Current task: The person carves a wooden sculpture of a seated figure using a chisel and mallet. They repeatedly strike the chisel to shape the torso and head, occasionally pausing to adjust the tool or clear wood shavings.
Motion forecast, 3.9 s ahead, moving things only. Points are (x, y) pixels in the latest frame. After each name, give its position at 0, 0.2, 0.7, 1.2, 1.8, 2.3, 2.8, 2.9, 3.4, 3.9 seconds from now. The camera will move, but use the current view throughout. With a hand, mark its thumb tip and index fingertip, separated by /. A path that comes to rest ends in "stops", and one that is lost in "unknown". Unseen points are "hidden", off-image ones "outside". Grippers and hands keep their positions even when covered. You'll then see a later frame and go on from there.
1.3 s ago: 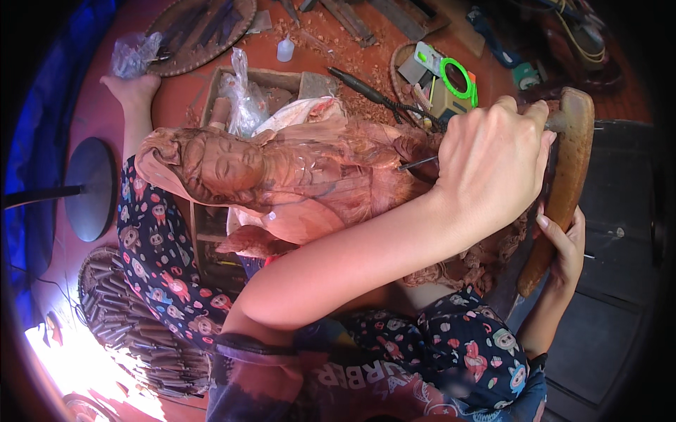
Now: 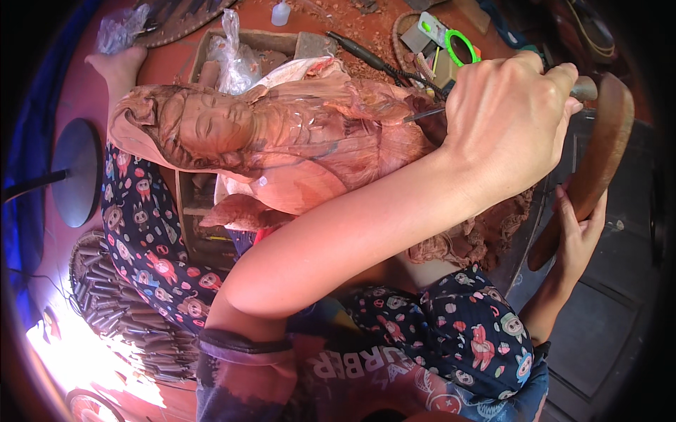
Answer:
carving chisel with thin steel blade: (503, 101) (504, 105) (510, 116) (522, 134) (533, 166) (527, 130) (525, 130) (525, 127) (528, 140) (524, 141)
flat wooden mallet: (594, 169) (597, 176) (605, 188) (616, 217) (636, 247) (624, 242) (620, 241) (620, 241) (628, 222) (629, 228)
left hand: (565, 105)/(556, 84) (570, 112)/(563, 85) (585, 135)/(580, 101) (589, 177)/(598, 139) (603, 229)/(604, 178) (608, 191)/(587, 152) (603, 180)/(582, 145) (603, 174)/(582, 142) (604, 205)/(594, 163) (599, 215)/(598, 167)
right hand: (562, 188)/(581, 168) (563, 195)/(586, 171) (568, 204)/(595, 187) (578, 218)/(600, 211) (585, 234)/(613, 221) (584, 224)/(632, 211) (579, 222)/(634, 205) (580, 221)/(628, 203) (589, 216)/(618, 209) (588, 211)/(621, 205)

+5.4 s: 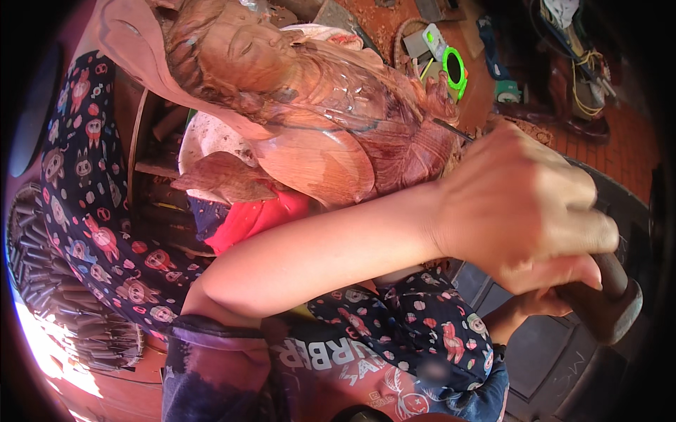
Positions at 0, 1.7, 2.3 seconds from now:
flat wooden mallet: (594, 304) (392, 304) (401, 277)
left hand: (573, 284)/(582, 239) (51, 318)/(58, 323) (80, 293)/(70, 302)
right hand: (570, 258)/(594, 252) (424, 306)/(393, 286) (425, 292)/(414, 270)

